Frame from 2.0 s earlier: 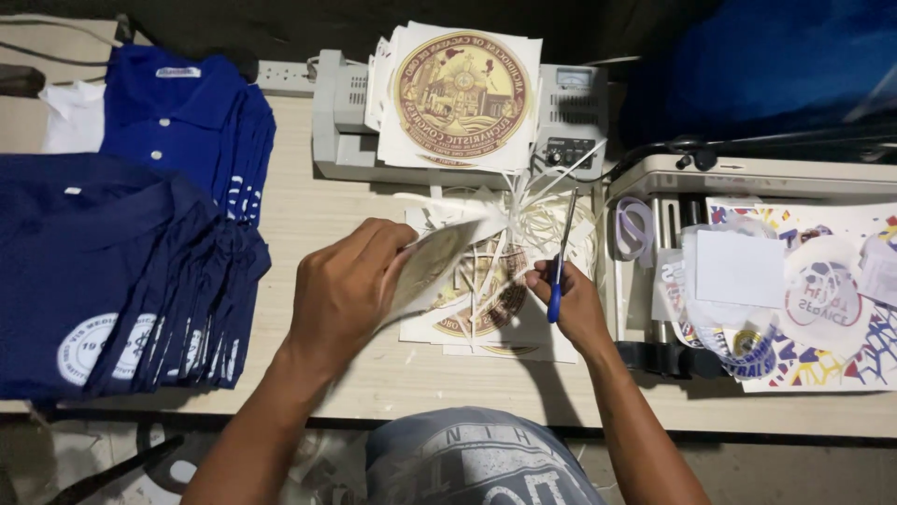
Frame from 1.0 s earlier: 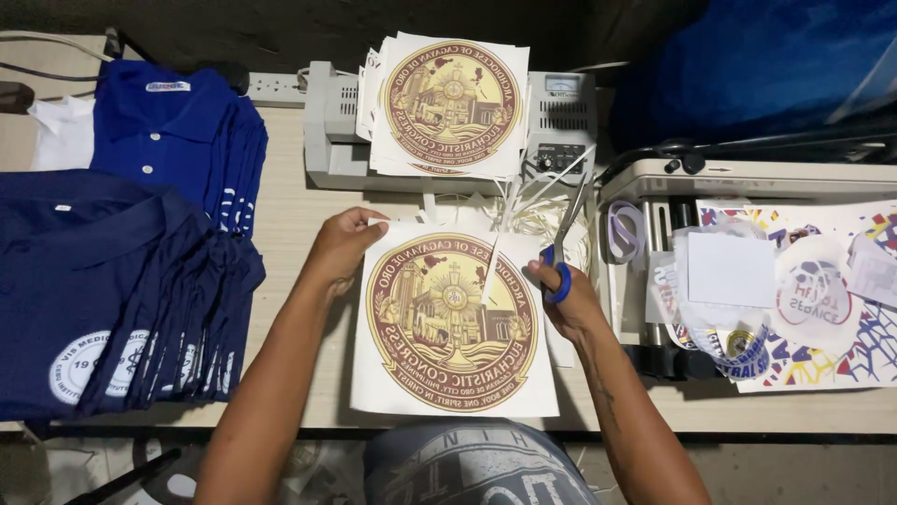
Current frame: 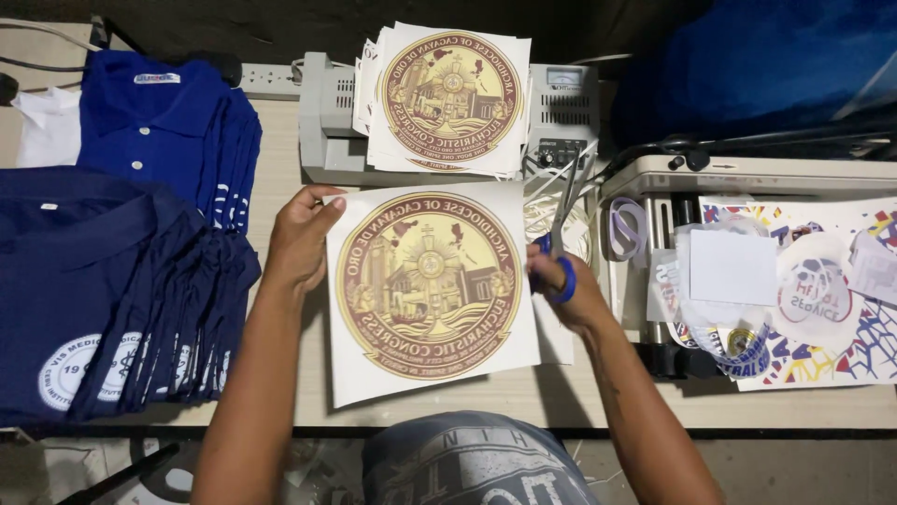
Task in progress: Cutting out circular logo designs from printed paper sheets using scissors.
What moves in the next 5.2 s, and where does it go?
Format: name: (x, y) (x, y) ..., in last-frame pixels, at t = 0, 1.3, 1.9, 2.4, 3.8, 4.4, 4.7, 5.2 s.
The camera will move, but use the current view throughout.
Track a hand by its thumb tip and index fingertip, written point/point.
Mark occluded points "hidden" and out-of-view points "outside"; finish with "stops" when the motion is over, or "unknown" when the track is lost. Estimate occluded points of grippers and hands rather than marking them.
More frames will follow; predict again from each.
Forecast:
blue-handled scissors: (555, 241) (511, 277) (498, 284) (500, 282) (509, 266) (512, 263) (521, 255) (522, 254)
paper sheet with round gold logo: (428, 288) (356, 156) (364, 145) (366, 141) (383, 156) (388, 157) (400, 173) (403, 179)
left hand: (341, 201)/(344, 195) (419, 223)/(430, 214) (428, 221)/(454, 207) (428, 221)/(460, 213) (444, 238)/(466, 251) (443, 244)/(456, 265) (454, 252)/(474, 270) (456, 259)/(474, 276)
right hand: (538, 258)/(530, 255) (487, 310)/(488, 297) (476, 317)/(477, 309) (478, 315)/(478, 312) (482, 292)/(487, 300) (483, 289)/(492, 302) (493, 274)/(493, 281) (490, 273)/(490, 281)

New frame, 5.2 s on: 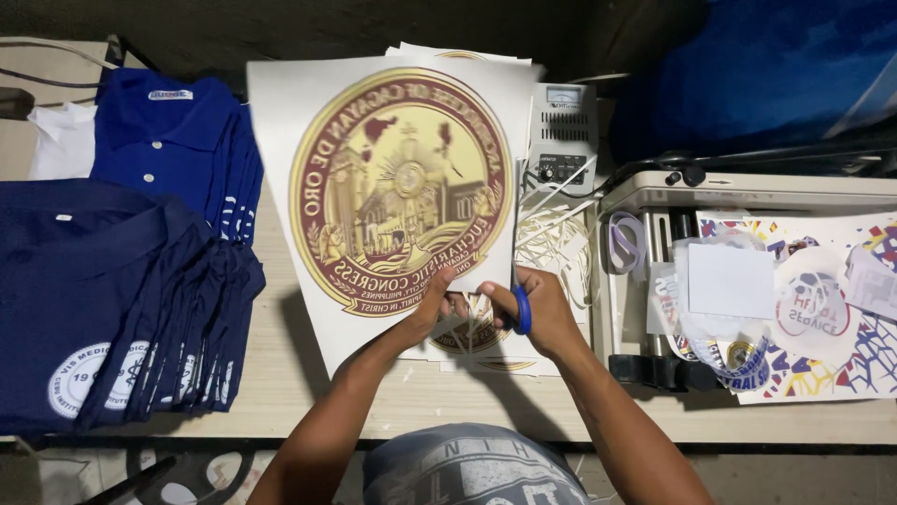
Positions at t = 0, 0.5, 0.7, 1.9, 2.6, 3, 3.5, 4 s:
blue-handled scissors: (514, 267) (517, 253) (518, 253) (533, 243) (598, 209) (583, 213) (528, 246) (485, 299)
paper sheet with round gold logo: (399, 194) (404, 205) (405, 205) (420, 235) (439, 247) (445, 196) (396, 186) (344, 150)
left hand: (450, 272)/(468, 289) (455, 282)/(469, 299) (455, 284)/(468, 301) (464, 306)/(468, 335) (406, 317)/(419, 304) (397, 298)/(399, 269) (440, 268)/(442, 266) (421, 229)/(431, 211)
right hand: (483, 285)/(483, 293) (488, 270)/(486, 276) (487, 270)/(485, 276) (497, 255)/(493, 253) (563, 229)/(557, 219) (539, 241)/(542, 234) (501, 270)/(498, 264) (462, 333)/(468, 331)

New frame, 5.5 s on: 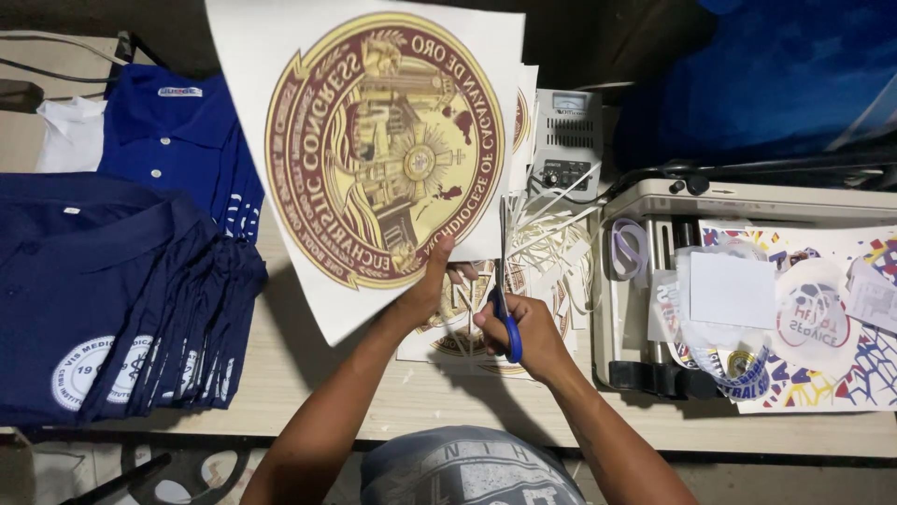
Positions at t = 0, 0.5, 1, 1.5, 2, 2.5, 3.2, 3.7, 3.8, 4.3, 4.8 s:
blue-handled scissors: (503, 292) (509, 281) (514, 278) (519, 270) (525, 264) (526, 259) (532, 248) (537, 245) (541, 245) (578, 223) (594, 227)
paper sheet with round gold logo: (385, 154) (391, 167) (396, 173) (403, 186) (406, 195) (409, 204) (420, 214) (421, 227) (425, 228) (423, 208) (451, 216)
left hand: (447, 240)/(470, 251) (456, 250)/(475, 261) (458, 255)/(479, 276) (459, 269)/(477, 288) (461, 278)/(482, 293) (463, 281)/(482, 289) (466, 291)/(486, 298) (467, 300)/(483, 323) (469, 303)/(483, 330) (438, 303)/(446, 285) (346, 257)/(381, 239)
right hand: (476, 316)/(483, 326) (481, 307)/(487, 319) (484, 301)/(490, 313) (487, 288)/(485, 297) (494, 283)/(496, 291) (493, 274)/(490, 280) (500, 261)/(498, 270) (502, 255)/(496, 252) (505, 252)/(498, 251) (554, 238)/(535, 235) (553, 253)/(559, 245)

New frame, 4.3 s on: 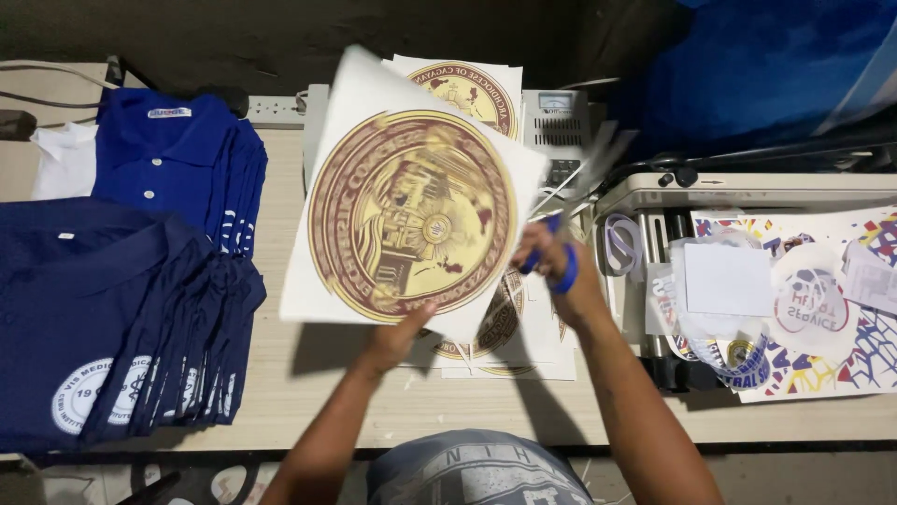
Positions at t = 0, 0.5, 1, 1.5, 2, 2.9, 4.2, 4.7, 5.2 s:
blue-handled scissors: (565, 222) (581, 225) (530, 247) (483, 313) (487, 309) (494, 303) (505, 284) (506, 279) (511, 269)
paper sheet with round gold logo: (413, 213) (440, 221) (400, 208) (348, 169) (357, 178) (368, 188) (389, 205) (397, 209) (407, 220)
left hand: (432, 306)/(439, 289) (339, 265)/(373, 246) (454, 276)/(459, 278) (419, 243)/(423, 232) (425, 245)/(437, 231) (440, 260)/(456, 265) (453, 280)/(467, 300) (454, 287)/(468, 301) (455, 294)/(474, 306)
right hand: (542, 238)/(524, 236) (543, 252)/(548, 245) (500, 266)/(503, 257) (462, 346)/(467, 343) (465, 337)/(469, 342) (469, 329)/(473, 337) (476, 301)/(476, 309) (477, 297)/(482, 306) (482, 287)/(479, 289)

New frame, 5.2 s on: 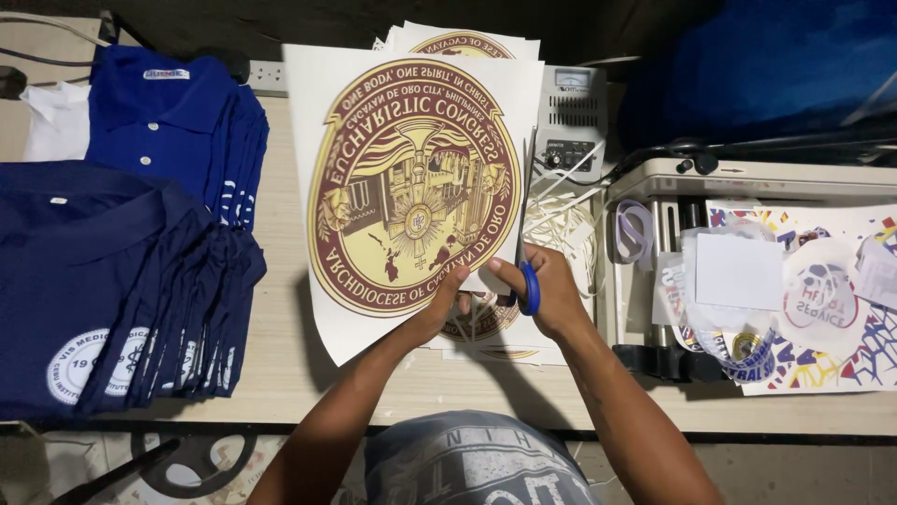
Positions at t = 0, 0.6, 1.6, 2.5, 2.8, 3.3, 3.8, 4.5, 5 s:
blue-handled scissors: (523, 244) (532, 235) (539, 236) (585, 213) (509, 214) (597, 137) (566, 110) (533, 253) (559, 315)
paper sheet with round gold logo: (416, 189) (427, 198) (435, 226) (440, 266) (455, 304) (470, 168) (456, 96) (444, 125) (444, 125)
paper sheet with round gold logo: (479, 316) (479, 316) (479, 316) (479, 316) (479, 316) (479, 316) (479, 316) (479, 316) (427, 361)
left hand: (464, 267)/(482, 281) (470, 279)/(483, 277) (475, 299)/(476, 318) (412, 328)/(417, 317) (414, 335)/(424, 318) (353, 258)/(360, 242) (425, 309)/(433, 295) (391, 363)/(399, 333) (410, 323)/(417, 308)
right hand: (492, 261)/(488, 263) (497, 249)/(493, 249) (505, 242)/(498, 241) (545, 222)/(574, 176) (540, 241)/(525, 213) (570, 155)/(569, 153) (538, 117)/(535, 121) (513, 258)/(516, 253) (533, 328)/(538, 323)

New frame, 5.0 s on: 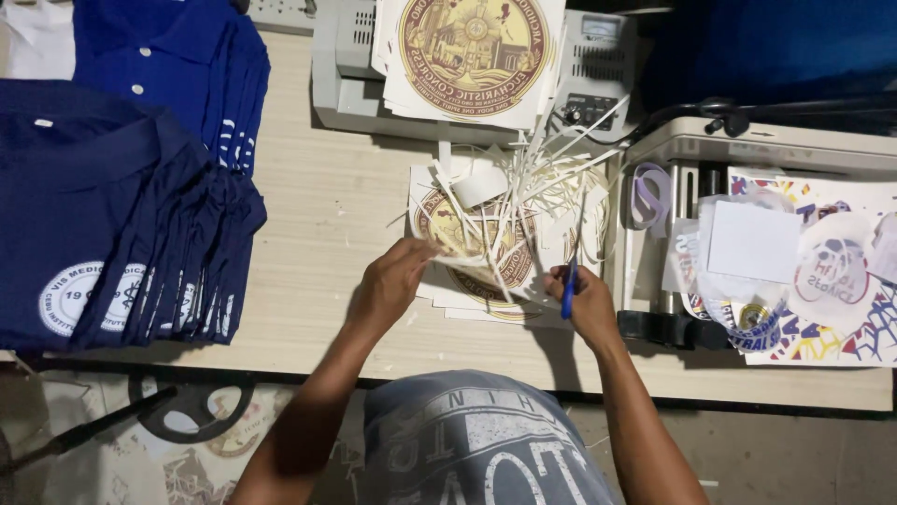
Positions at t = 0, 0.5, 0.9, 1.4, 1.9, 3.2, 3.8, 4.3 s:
blue-handled scissors: (573, 269) (615, 250) (545, 274) (541, 246) (603, 201) (502, 267) (506, 260) (511, 256)
paper sheet with round gold logo: (479, 247) (500, 236) (456, 215) (425, 196) (439, 185) (353, 94) (360, 91) (374, 98)
left hand: (425, 266)/(433, 251) (462, 213)/(490, 198) (405, 191)/(417, 194) (333, 197)/(327, 191) (348, 261)/(392, 218) (435, 186)/(458, 171) (444, 188)/(464, 175) (454, 197)/(477, 211)
right hand: (546, 281)/(550, 277) (584, 264)/(584, 259) (550, 280)/(514, 291) (514, 257)/(504, 257) (559, 220)/(569, 245) (476, 299)/(479, 296) (483, 287)/(486, 296) (486, 283)/(491, 294)

